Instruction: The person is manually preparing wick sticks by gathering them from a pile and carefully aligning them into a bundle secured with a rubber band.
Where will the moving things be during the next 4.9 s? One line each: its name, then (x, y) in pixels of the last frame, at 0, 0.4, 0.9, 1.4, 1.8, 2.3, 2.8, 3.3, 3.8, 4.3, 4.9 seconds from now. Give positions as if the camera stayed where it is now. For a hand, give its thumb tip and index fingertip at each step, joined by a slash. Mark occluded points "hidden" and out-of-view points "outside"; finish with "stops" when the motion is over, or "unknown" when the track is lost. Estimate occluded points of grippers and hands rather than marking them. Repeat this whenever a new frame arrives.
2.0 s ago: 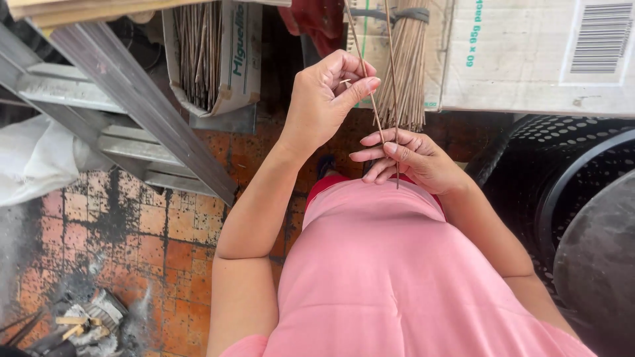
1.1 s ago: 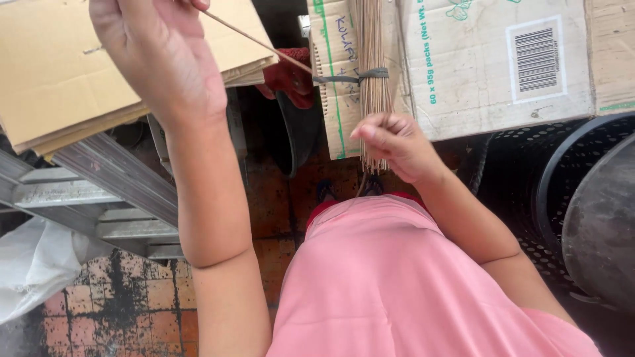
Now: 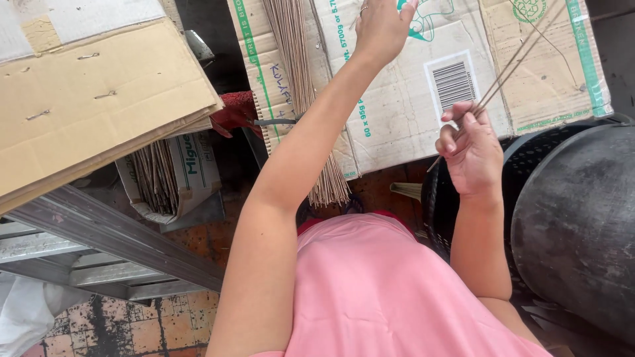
pair of thin brown sticks: (506, 71) (362, 116) (313, 144) (302, 146) (291, 149) (288, 154) (294, 152) (312, 156) (301, 160) (295, 153) (285, 154)
left hand: (411, 1)/outside (354, 122)/(355, 115) (296, 144)/(293, 147) (276, 139)/(284, 124) (250, 129)/(256, 111) (230, 120)/(240, 119) (241, 112)/(249, 116) (284, 160)/(285, 144) (267, 157)/(266, 135) (252, 156)/(258, 135) (269, 155)/(277, 147)
right hand: (465, 115)/(460, 112) (368, 155)/(349, 149) (325, 191)/(313, 179) (320, 200)/(309, 188) (320, 204)/(310, 196) (320, 206)/(308, 199) (320, 203)/(308, 196) (325, 180)/(313, 174) (316, 193)/(302, 190) (313, 194)/(297, 191) (308, 194)/(294, 193)

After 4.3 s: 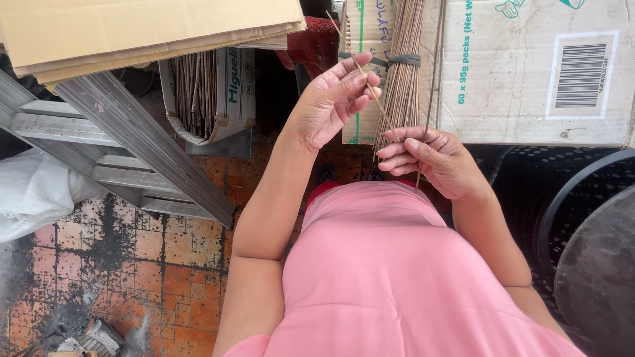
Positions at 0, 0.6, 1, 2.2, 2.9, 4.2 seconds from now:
pair of thin brown sticks: (407, 89) (396, 87) (392, 81) (569, 64) (512, 69) (490, 68)
left hand: (362, 78)/(369, 58) (386, 80)/(395, 75) (329, 30)/(326, 19) (539, 68)/(536, 73) (501, 79)/(504, 76) (435, 96)/(394, 34)
right hand: (409, 142)/(388, 135) (401, 141)/(382, 137) (415, 145)/(397, 132) (514, 130)/(504, 115) (488, 127)/(457, 114) (466, 106)/(458, 101)

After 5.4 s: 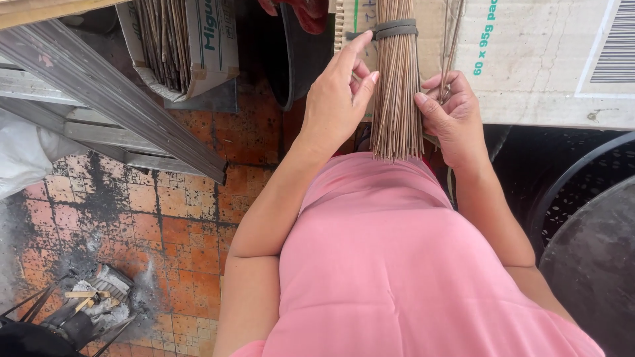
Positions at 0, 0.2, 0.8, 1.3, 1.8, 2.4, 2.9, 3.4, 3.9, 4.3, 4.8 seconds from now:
pair of thin brown sticks: (449, 45) (440, 50) (394, 70) (397, 73) (388, 83) (388, 90) (378, 84) (373, 75) (375, 83) (357, 93) (402, 87)
stick bundle tied with rubber band: (397, 64) (394, 65) (379, 72) (378, 74) (376, 81) (377, 89) (371, 89) (368, 85) (363, 98) (356, 105) (361, 100)
left hand: (377, 78)/(370, 34) (395, 87)/(379, 45) (376, 99)/(382, 96) (381, 107)/(371, 115) (383, 114)/(384, 112) (378, 119)/(369, 121) (366, 122)/(363, 125) (365, 136)/(356, 138) (367, 155)/(351, 160) (352, 173)/(354, 156) (363, 157)/(358, 161)
right hand: (419, 97)/(431, 90) (413, 103)/(428, 93) (390, 123)/(400, 125) (387, 125)/(400, 127) (385, 132)/(394, 134) (391, 133)/(406, 113) (384, 120)/(379, 119) (369, 112)/(374, 115) (364, 117)/(372, 117) (360, 128)/(362, 127) (371, 132)/(379, 137)

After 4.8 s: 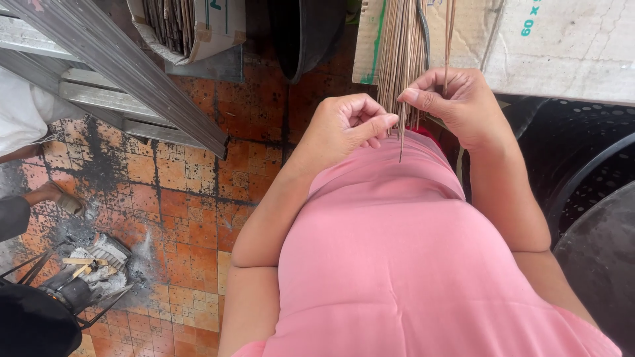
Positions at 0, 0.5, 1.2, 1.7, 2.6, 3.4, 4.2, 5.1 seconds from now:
pair of thin brown sticks: (449, 40) (442, 39) (425, 45) (420, 41) (444, 39) (425, 44) (374, 18) (559, 20)
stick bundle tied with rubber band: (402, 50) (402, 48) (402, 55) (401, 52) (401, 49) (387, 44) (373, 42) (471, 33)
left hand: (396, 120)/(388, 126) (394, 113)/(389, 117) (395, 96)/(374, 96) (398, 80)/(379, 49) (410, 83)/(386, 80) (405, 67)/(375, 78) (384, 21)/outside (456, 21)/outside
right hand: (404, 94)/(412, 100) (413, 96)/(415, 97) (426, 79)/(430, 74) (418, 90)/(445, 60) (426, 81)/(435, 73) (408, 107)/(416, 102) (373, 101)/(384, 53) (516, 62)/(519, 41)

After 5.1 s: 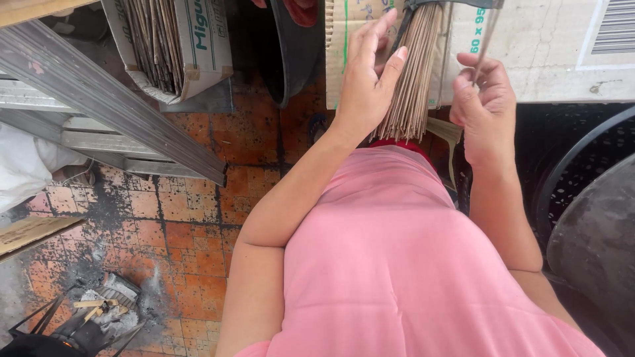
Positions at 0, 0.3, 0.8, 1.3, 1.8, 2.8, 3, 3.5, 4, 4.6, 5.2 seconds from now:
pair of thin brown sticks: (486, 42) (413, 49) (415, 69) (463, 49) (414, 53) (467, 52) (466, 51) (446, 49) (444, 49) (423, 49) (420, 51)
stick bundle tied with rubber band: (415, 60) (412, 63) (418, 63) (414, 64) (406, 65) (405, 69) (405, 68) (410, 67) (406, 67) (400, 69) (399, 70)
left hand: (400, 51)/(392, 14) (390, 70)/(394, 47) (421, 101)/(393, 39) (393, 91)/(392, 36) (394, 93)/(391, 35) (388, 89)/(385, 40) (389, 89)/(385, 40) (385, 90)/(397, 95) (378, 97)/(386, 97) (389, 107)/(381, 110) (379, 106)/(372, 106)
right hand: (458, 80)/(457, 62) (423, 91)/(431, 81) (418, 106)/(436, 72) (427, 105)/(435, 74) (412, 100)/(413, 74) (415, 108)/(408, 80) (414, 109)/(407, 82) (406, 106)/(408, 69) (405, 105)/(405, 70) (395, 100)/(405, 69) (394, 100)/(402, 71)

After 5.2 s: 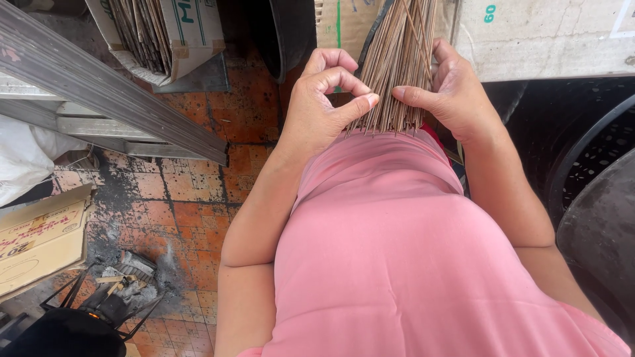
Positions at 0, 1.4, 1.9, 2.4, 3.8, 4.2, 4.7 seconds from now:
pair of thin brown sticks: (423, 30) (448, 32) (444, 33) (438, 34) (444, 24) (467, 29) (464, 29)
stick bundle tied with rubber band: (398, 55) (397, 53) (402, 54) (400, 54) (408, 50) (412, 53) (415, 53)
left hand: (375, 98)/(367, 99) (371, 106)/(387, 69) (398, 89)/(386, 95) (377, 86)/(377, 88) (391, 93)/(389, 105) (397, 92)/(387, 99) (406, 113)/(398, 81)
right hand: (393, 90)/(403, 53) (407, 97)/(400, 56) (402, 95)/(401, 48) (400, 94)/(405, 54) (409, 75)/(406, 60) (414, 77)/(407, 72) (414, 78)/(404, 66)

